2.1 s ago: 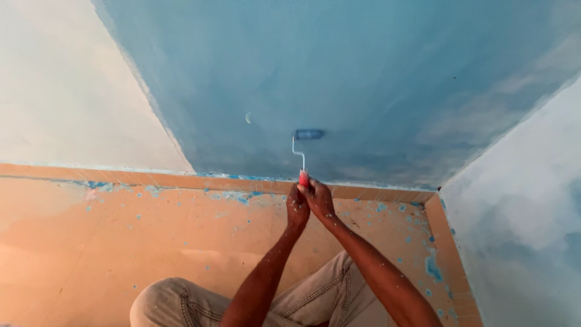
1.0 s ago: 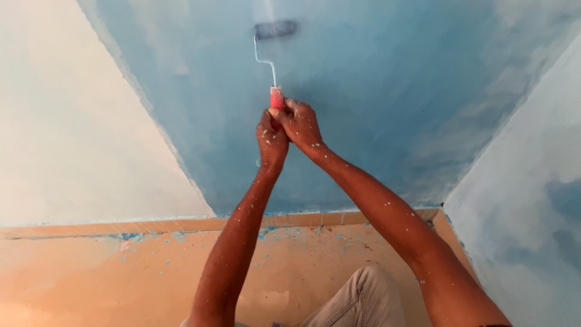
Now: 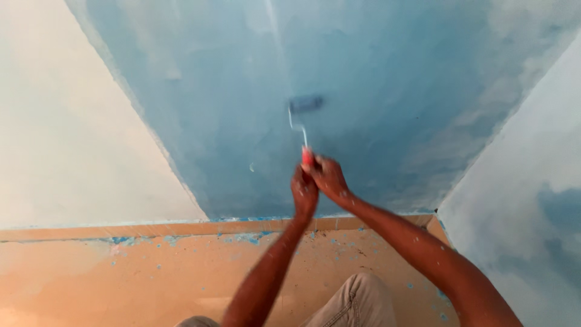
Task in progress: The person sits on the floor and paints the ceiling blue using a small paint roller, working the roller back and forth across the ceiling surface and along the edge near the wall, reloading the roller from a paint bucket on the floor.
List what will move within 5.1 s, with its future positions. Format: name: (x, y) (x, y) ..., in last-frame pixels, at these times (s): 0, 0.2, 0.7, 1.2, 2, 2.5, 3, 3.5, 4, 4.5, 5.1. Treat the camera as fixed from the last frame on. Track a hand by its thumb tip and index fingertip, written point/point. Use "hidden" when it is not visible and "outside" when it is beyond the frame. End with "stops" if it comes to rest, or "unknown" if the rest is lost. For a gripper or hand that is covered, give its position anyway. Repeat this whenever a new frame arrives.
small paint roller with red handle: (304, 134) (306, 158) (298, 116) (325, 78) (348, 85) (323, 171) (344, 149) (376, 127) (303, 200) (328, 184) (309, 146)
left hand: (309, 170)/(313, 167) (310, 186)/(314, 184) (293, 152)/(298, 151) (317, 126)/(322, 122) (342, 130)/(343, 130) (320, 196)/(320, 190) (339, 183)/(340, 172) (360, 171)/(360, 152) (295, 226)/(294, 215) (329, 214)/(328, 206) (325, 182)/(326, 177)
right hand: (301, 165)/(310, 166) (302, 185)/(306, 184) (287, 150)/(289, 149) (316, 119)/(315, 124) (339, 125)/(336, 126) (313, 196)/(312, 192) (329, 178)/(328, 176) (357, 160)/(352, 158) (291, 221)/(291, 219) (324, 211)/(324, 208) (316, 177)/(321, 170)

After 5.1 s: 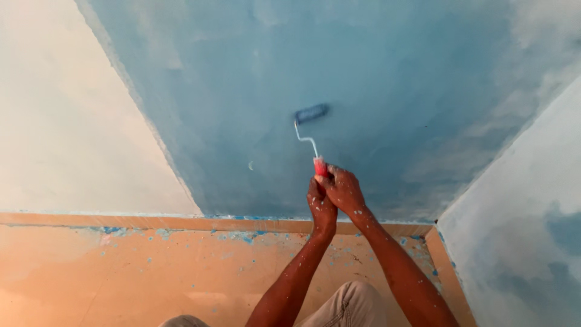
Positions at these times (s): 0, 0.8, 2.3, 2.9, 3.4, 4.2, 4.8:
small paint roller with red handle: (314, 145) (291, 107) (269, 87) (285, 200) (298, 181) (296, 203) (339, 188)
left hand: (329, 183)/(329, 178) (304, 150)/(307, 146) (266, 139)/(269, 131) (288, 219)/(290, 217) (298, 209)/(300, 204) (290, 227)/(290, 220) (330, 218)/(332, 206)
right hand: (319, 177)/(324, 169) (293, 145)/(302, 143) (262, 129)/(266, 133) (277, 221)/(284, 211) (292, 206)/(295, 196) (285, 224)/(285, 219) (326, 211)/(324, 207)

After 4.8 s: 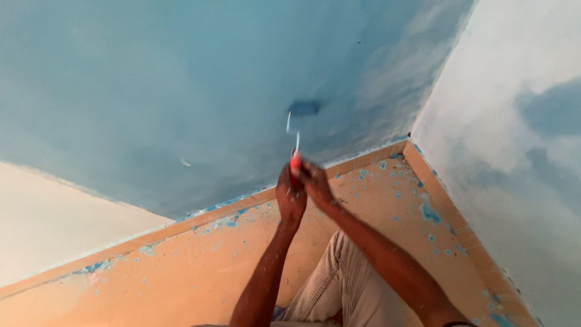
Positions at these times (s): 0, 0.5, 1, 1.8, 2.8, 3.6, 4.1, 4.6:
small paint roller with red handle: (298, 139) (310, 106) (305, 124) (273, 139) (263, 116) (238, 136) outside (214, 103)
left hand: (298, 175)/(296, 163) (310, 148)/(308, 138) (311, 160)/(309, 148) (280, 174)/(275, 161) (272, 157)/(273, 148) (240, 169)/(241, 159) (196, 67)/(190, 50) (222, 145)/(221, 135)
right hand: (293, 169)/(291, 164) (307, 146)/(306, 137) (305, 157)/(304, 150) (275, 170)/(272, 161) (266, 152)/(267, 145) (239, 169)/(239, 157) (192, 55)/(195, 60) (218, 145)/(223, 143)

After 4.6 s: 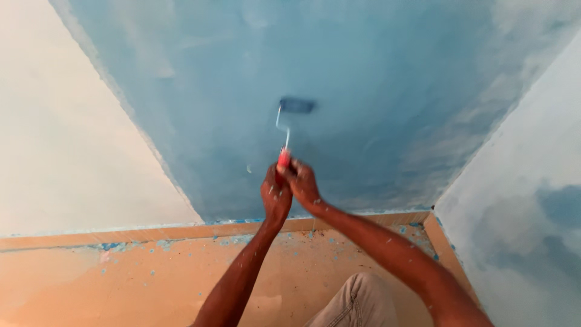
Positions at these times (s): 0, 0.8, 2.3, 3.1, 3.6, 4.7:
small paint roller with red handle: (288, 135) (277, 124) (284, 192) (264, 137) (200, 143) (301, 69)
left hand: (284, 169)/(284, 161) (273, 158)/(274, 154) (292, 221)/(289, 211) (274, 161)/(269, 159) (198, 163)/(191, 154) (280, 100)/(268, 90)
right hand: (279, 168)/(280, 168) (267, 157)/(270, 159) (286, 219)/(291, 211) (318, 285)/(321, 272) (316, 288)/(318, 271) (314, 289)/(318, 273)

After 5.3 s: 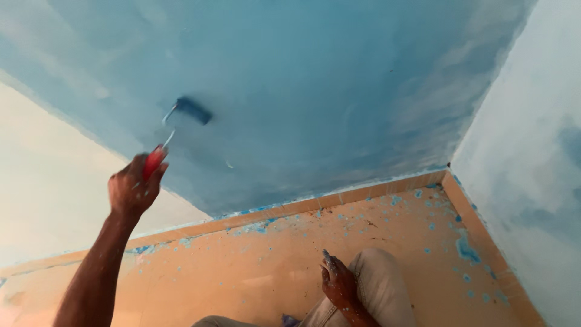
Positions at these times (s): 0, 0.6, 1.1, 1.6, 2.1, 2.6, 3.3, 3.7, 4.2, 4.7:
small paint roller with red handle: (171, 137) (228, 107) (274, 83) (196, 150) (311, 90) (247, 149) (251, 163) (367, 92) (285, 179) (360, 131)
left hand: (165, 164)/(151, 157) (214, 138)/(204, 133) (257, 118)/(245, 112) (190, 171)/(178, 169) (291, 126)/(279, 123) (243, 178)/(229, 179) (243, 194)/(230, 191) (342, 128)/(333, 125) (281, 205)/(270, 201) (347, 170)/(340, 156)
right hand: (322, 267)/(325, 251) (324, 265)/(325, 258) (324, 260)/(327, 242) (292, 231)/(292, 212) (283, 112)/(284, 116) (230, 168)/(232, 174) (234, 180)/(234, 184) (346, 113)/(339, 117) (272, 196)/(274, 194) (343, 153)/(343, 157)

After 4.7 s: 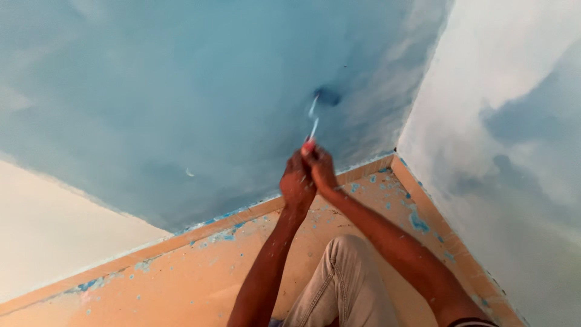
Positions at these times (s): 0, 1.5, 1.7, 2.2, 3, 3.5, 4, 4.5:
small paint roller with red handle: (315, 125) (322, 19) (310, 68) (295, 145) (287, 177) (256, 16) (261, 176) (204, 7)
left hand: (308, 164)/(300, 151) (331, 83)/(320, 69) (321, 118)/(309, 101) (308, 177)/(303, 167) (298, 202)/(292, 192) (275, 84)/(271, 72) (269, 204)/(263, 193) (229, 80)/(224, 69)
right hand: (302, 148)/(302, 152) (315, 63)/(318, 74) (303, 103)/(307, 110) (292, 170)/(297, 167) (283, 197)/(289, 191) (255, 67)/(270, 73) (254, 198)/(262, 191) (204, 62)/(226, 71)

